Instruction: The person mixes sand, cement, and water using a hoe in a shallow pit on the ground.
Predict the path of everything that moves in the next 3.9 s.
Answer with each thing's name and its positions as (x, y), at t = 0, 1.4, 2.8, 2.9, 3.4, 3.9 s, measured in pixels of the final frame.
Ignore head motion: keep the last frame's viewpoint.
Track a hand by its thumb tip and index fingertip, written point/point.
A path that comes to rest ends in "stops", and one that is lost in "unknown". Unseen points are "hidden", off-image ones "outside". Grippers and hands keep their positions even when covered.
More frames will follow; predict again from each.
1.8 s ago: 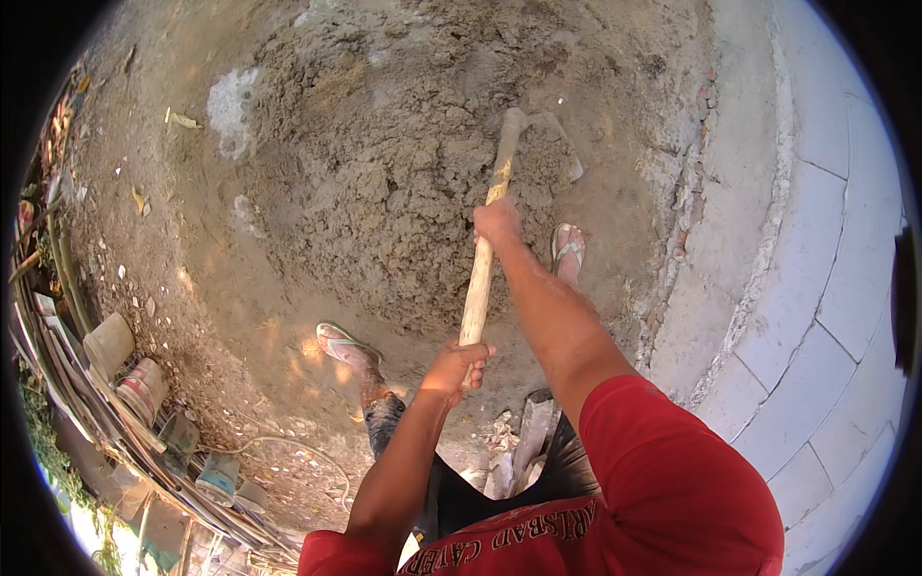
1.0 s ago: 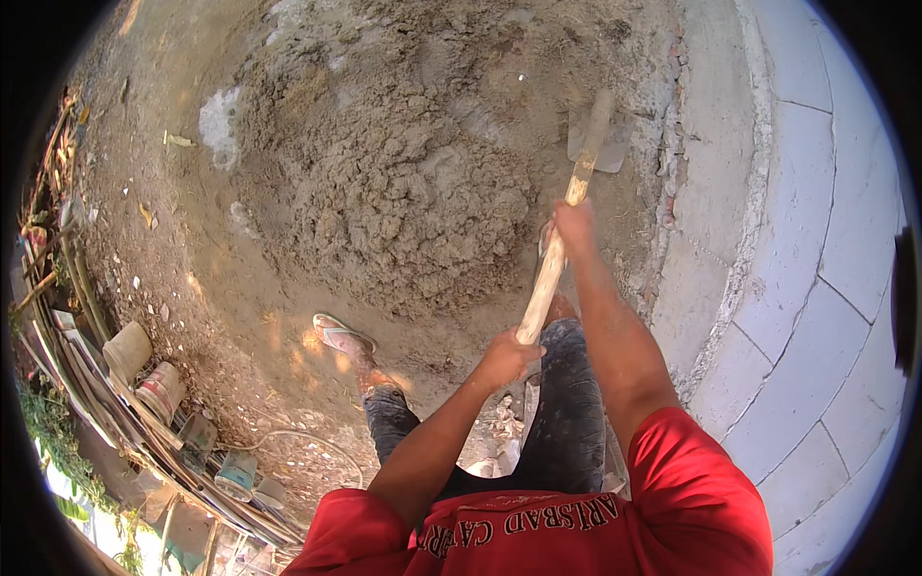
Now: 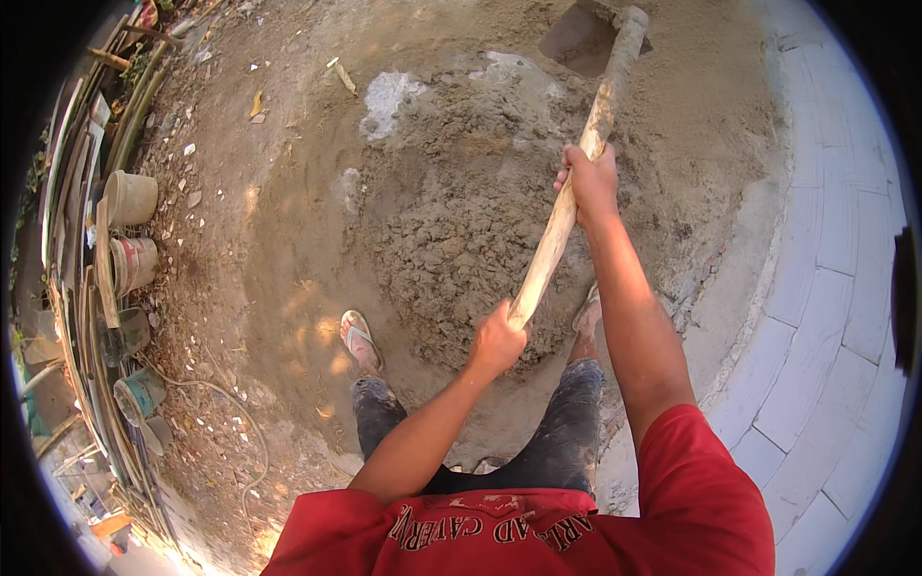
wooden-handled hoe: (592, 138) (484, 274) (481, 251) (482, 283) (567, 99) (542, 254)
left hand: (524, 323)/(512, 307) (531, 427)/(522, 435) (520, 391)/(511, 400) (514, 440)/(505, 445) (555, 244)/(540, 241) (519, 421)/(504, 414)
right hand: (566, 151)/(578, 149) (474, 303)/(488, 298) (469, 271)/(483, 270) (472, 309)/(483, 310) (554, 117)/(562, 122) (528, 273)/(535, 277)

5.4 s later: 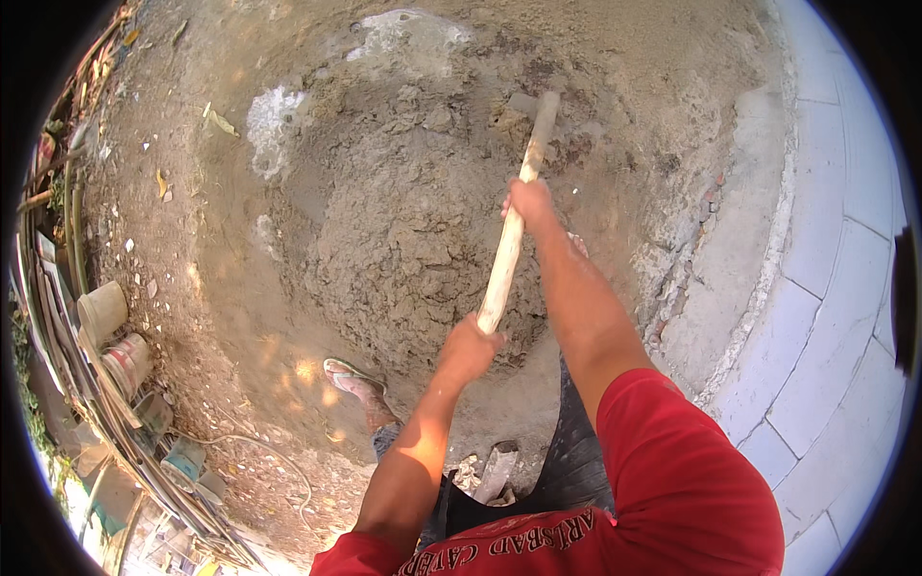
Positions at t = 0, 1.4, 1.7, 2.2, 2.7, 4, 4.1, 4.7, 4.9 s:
wooden-handled hoe: (529, 173) (471, 394) (423, 282) (406, 45) (393, 183) (381, 93) (390, 113) (407, 118) outside
left hand: (509, 336)/(493, 326) (407, 522)/(401, 519) (420, 472)/(407, 461) (455, 225)/(447, 225) (458, 385)/(448, 371) (445, 236)/(434, 245) (451, 265)/(438, 273) (441, 314)/(430, 312) (425, 75)/(419, 82)
right hand: (520, 180)/(523, 187) (451, 408)/(459, 407) (397, 316)/(423, 296) (394, 78)/(410, 80) (382, 212)/(397, 202) (385, 106)/(399, 113) (391, 128)/(406, 136) (387, 145)/(406, 146) (379, 4)/(388, 7)

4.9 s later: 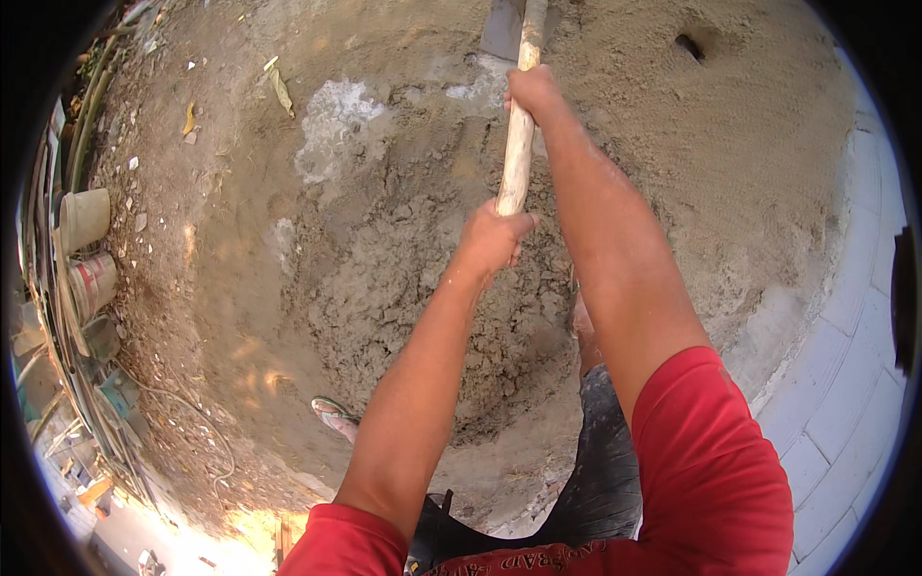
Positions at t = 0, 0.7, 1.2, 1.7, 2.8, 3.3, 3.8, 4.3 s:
wooden-handled hoe: (527, 60) (388, 325) (535, 200) (566, 236) (631, 213) (518, 386) (469, 446) (340, 114)
left hand: (536, 218)/(523, 217) (417, 495)/(406, 497) (472, 376)/(455, 365) (508, 391)/(497, 380) (551, 341)/(542, 329) (446, 509)/(440, 504) (400, 574)/(388, 568) (399, 268)/(395, 266)
right hand: (513, 75)/(517, 80) (379, 356)/(401, 349) (511, 218)/(514, 221) (548, 249)/(561, 254) (609, 212)/(606, 218) (500, 388)/(499, 395) (429, 482)/(452, 463) (354, 132)/(366, 134)

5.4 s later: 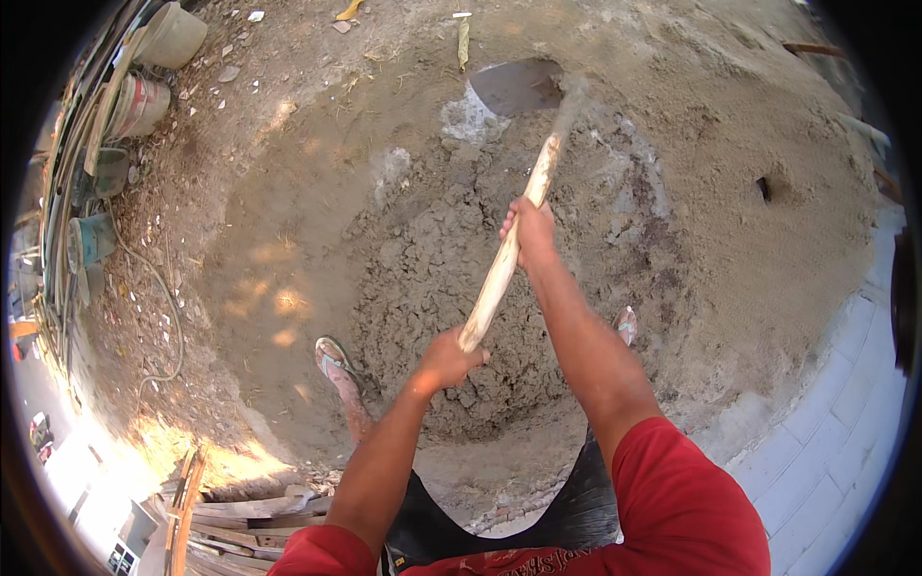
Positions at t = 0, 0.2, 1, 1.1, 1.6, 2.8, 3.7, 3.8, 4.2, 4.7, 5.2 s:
wooden-handled hoe: (537, 184) (544, 102) (471, 405) (472, 460) (462, 208) (478, 456) (599, 256) (589, 286) (489, 472) (654, 227) (528, 390)
left hand: (468, 349)/(459, 333) (489, 215)/(486, 207) (430, 551)/(417, 542) outside (404, 360)/(397, 349) outside/(379, 574) (541, 388)/(532, 378) (521, 425)/(512, 416) (384, 575)/(370, 563) (596, 335)/(586, 324) (432, 496)/(431, 486)
right hand: (514, 199)/(518, 202) (530, 103)/(526, 113) (447, 431)/(466, 427) (437, 495)/(456, 482) (444, 228)/(451, 227) (437, 486)/(459, 477) (580, 265)/(591, 270) (565, 300)/(579, 304) (443, 502)/(460, 491) (629, 229)/(625, 238) (500, 392)/(498, 397)

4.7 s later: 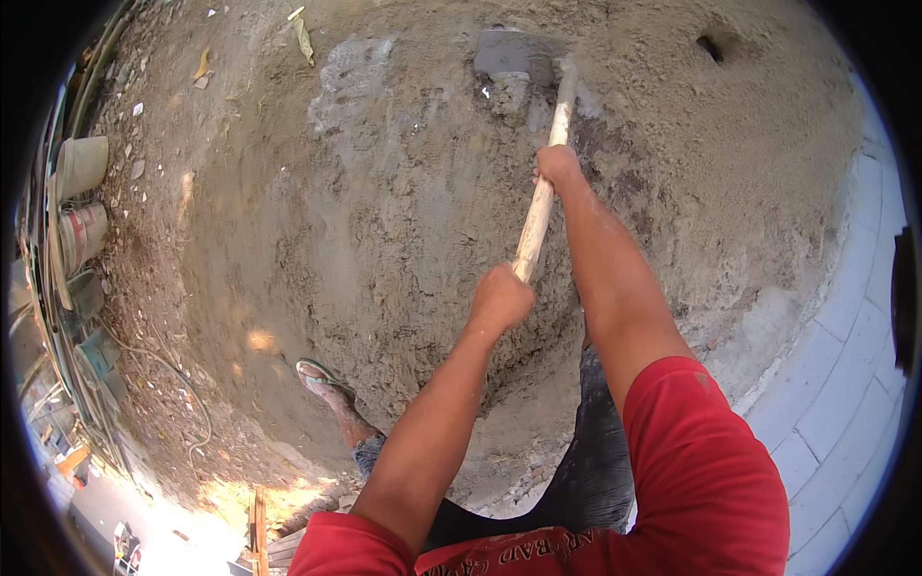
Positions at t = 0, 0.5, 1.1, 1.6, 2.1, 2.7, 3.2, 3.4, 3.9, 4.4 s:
wooden-handled hoe: (558, 137) (464, 372) (476, 428) (524, 334) (412, 492) (549, 377) (387, 488) (410, 483) (523, 411) (355, 472)
left hand: (518, 291)/(507, 279) (408, 496)/(409, 486) (392, 541)/(382, 528) (459, 447)/(454, 436) (318, 561)/(309, 550) (464, 455)/(458, 444) (281, 535)/(274, 525) (301, 534)/(294, 524) (432, 459)/(430, 447) (238, 500)/(235, 487)
right hand: (536, 150)/(537, 161) (450, 375)/(451, 381) (439, 460)/(454, 446) (501, 340)/(514, 342) (372, 506)/(385, 502) (524, 369)/(517, 369) (347, 490)/(359, 487) (369, 496)/(379, 492) (504, 396)/(494, 398) (321, 461)/(326, 459)

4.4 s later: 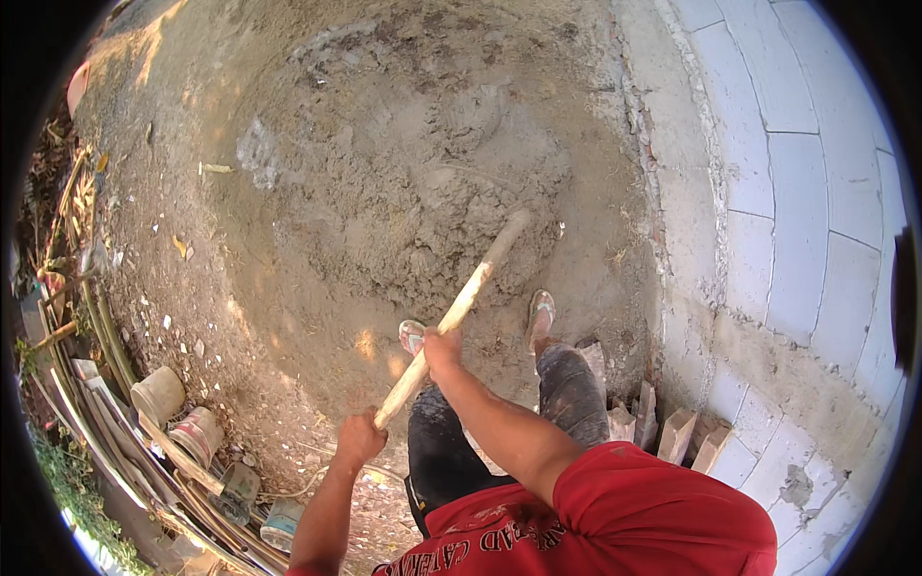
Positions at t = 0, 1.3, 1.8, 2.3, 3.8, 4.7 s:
wooden-handled hoe: (458, 310) (438, 321) (367, 144) (461, 271) (511, 151) (560, 183)
left hand: (382, 430)/(373, 419) (328, 420)/(322, 409) (391, 230)/(387, 231) (550, 409)/(546, 414) (485, 238)/(479, 238) (509, 256)/(503, 247)
right hand: (426, 327)/(434, 327) (401, 327)/(410, 331) (361, 154)/(367, 162) (475, 325)/(490, 319) (498, 160)/(495, 168) (546, 187)/(542, 194)

